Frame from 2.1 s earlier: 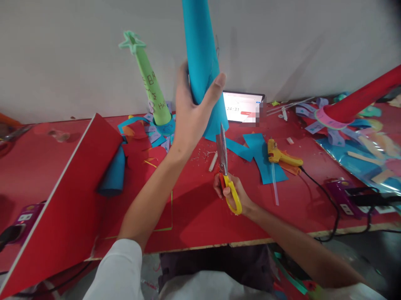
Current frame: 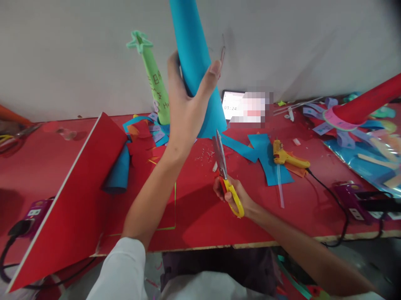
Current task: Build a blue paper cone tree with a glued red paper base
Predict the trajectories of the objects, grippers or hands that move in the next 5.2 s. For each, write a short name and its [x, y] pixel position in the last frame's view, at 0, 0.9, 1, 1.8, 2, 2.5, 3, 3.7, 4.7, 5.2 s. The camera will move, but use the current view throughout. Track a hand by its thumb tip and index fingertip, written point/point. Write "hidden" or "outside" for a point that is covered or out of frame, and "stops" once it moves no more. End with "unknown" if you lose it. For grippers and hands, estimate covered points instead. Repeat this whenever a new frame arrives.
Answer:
long blue paper cone: hidden [203, 65] [203, 65] [190, 65] [176, 65] [190, 66] [197, 68] [184, 66] [193, 68] [191, 68]
right hand: [227, 195]/[221, 192] [220, 192]/[224, 190] [221, 192]/[224, 190] [231, 188]/[225, 190] [228, 192]/[222, 191] [229, 190]/[223, 188] [230, 189]/[223, 188] [226, 192]/[221, 190] [221, 187]/[223, 188] [218, 186]/[222, 188]

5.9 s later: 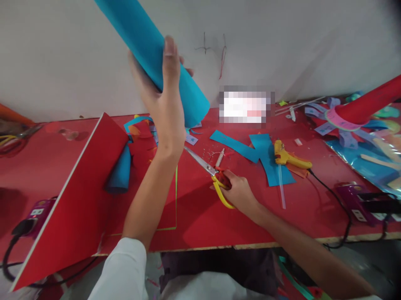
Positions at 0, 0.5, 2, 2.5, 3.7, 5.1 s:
long blue paper cone: [155, 57] [205, 52] [251, 148] [239, 149] [227, 162] [224, 142]
scissors with yellow and red handles: [213, 173] [197, 180] [180, 172] stops
left hand: [166, 42]/[165, 42] [239, 58]/[221, 49] [208, 147]/[206, 154] [200, 147]/[199, 148] [205, 150]/[208, 146] [198, 147]/[195, 150]
right hand: [210, 185]/[221, 183] [206, 184]/[208, 182] [269, 139]/[273, 134] [251, 146]/[248, 142] [222, 168]/[216, 165] [245, 146]/[262, 127]

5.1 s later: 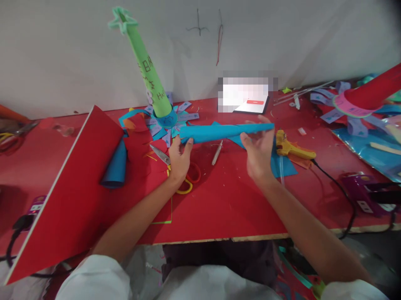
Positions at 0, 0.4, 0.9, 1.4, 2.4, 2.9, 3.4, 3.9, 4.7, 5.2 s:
long blue paper cone: [221, 133] [218, 145] [228, 146] [232, 148] [221, 153] [218, 157] [213, 150] [218, 142] stops
left hand: [193, 139]/[190, 142] [208, 157]/[211, 156] [206, 167]/[213, 141] [219, 178]/[216, 143] [201, 159]/[210, 138] [208, 160]/[210, 138] [207, 154]/[205, 130] [201, 150]/[203, 134] [203, 153]/[199, 129] [201, 151]/[209, 147]
right hand: [242, 136]/[261, 115] [224, 151]/[223, 130] [232, 148]/[232, 142] [233, 149]/[232, 142] [227, 155]/[223, 145] [222, 158]/[219, 143] [225, 155]/[217, 136] [220, 153]/[226, 139] [225, 153]/[227, 140] [225, 152]/[229, 139]

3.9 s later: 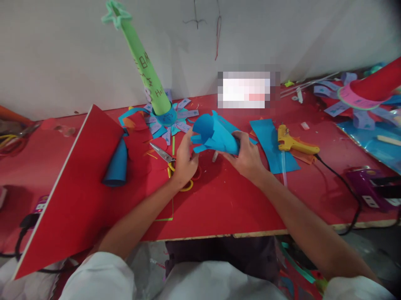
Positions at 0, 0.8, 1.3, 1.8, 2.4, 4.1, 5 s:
long blue paper cone: [218, 138] [219, 138] [220, 136] [214, 148] [215, 149] [209, 155] [211, 147]
left hand: [201, 147]/[202, 131] [202, 150]/[198, 125] [201, 148]/[209, 144] [199, 141]/[198, 145] unknown
right hand: [220, 150]/[226, 135] [226, 149]/[227, 137] [225, 148]/[229, 135] [228, 151]/[223, 140] [224, 152]/[221, 141] [224, 157]/[215, 147] [230, 149]/[223, 139]

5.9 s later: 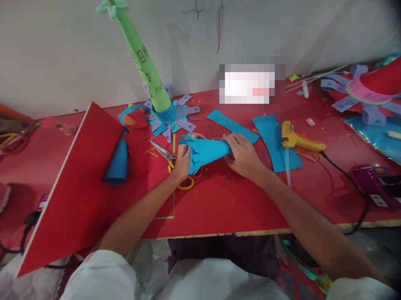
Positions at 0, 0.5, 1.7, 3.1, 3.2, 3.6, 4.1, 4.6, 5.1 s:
long blue paper cone: [209, 151] [210, 148] [224, 132] [234, 149] stops
right hand: [225, 153]/[218, 144] [216, 155]/[222, 140] [225, 147]/[229, 133] [219, 151]/[228, 140] [221, 150]/[228, 140] [224, 149]/[229, 139] stops

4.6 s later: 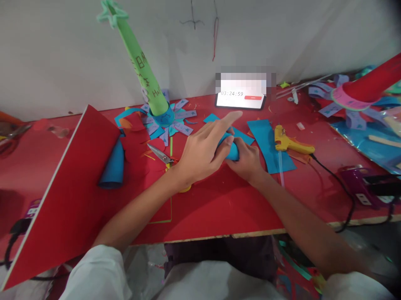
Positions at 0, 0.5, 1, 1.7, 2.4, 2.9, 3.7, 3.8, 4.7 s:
long blue paper cone: [232, 151] [233, 153] [230, 153] [226, 136] [244, 125] [240, 125] [226, 135] stops
left hand: [231, 140]/[246, 121] [232, 142]/[240, 141] [229, 137]/[230, 149] [202, 118]/[224, 97] [236, 141]/[248, 113] [225, 129]/[232, 108] [217, 116]/[222, 105] [217, 116]/[221, 107] [221, 119]/[223, 107]
right hand: [222, 152]/[225, 142] [223, 152]/[225, 143] [222, 153]/[224, 143] [224, 150]/[229, 139] [228, 144]/[233, 139] [227, 145]/[234, 136] [226, 151]/[224, 155] stops

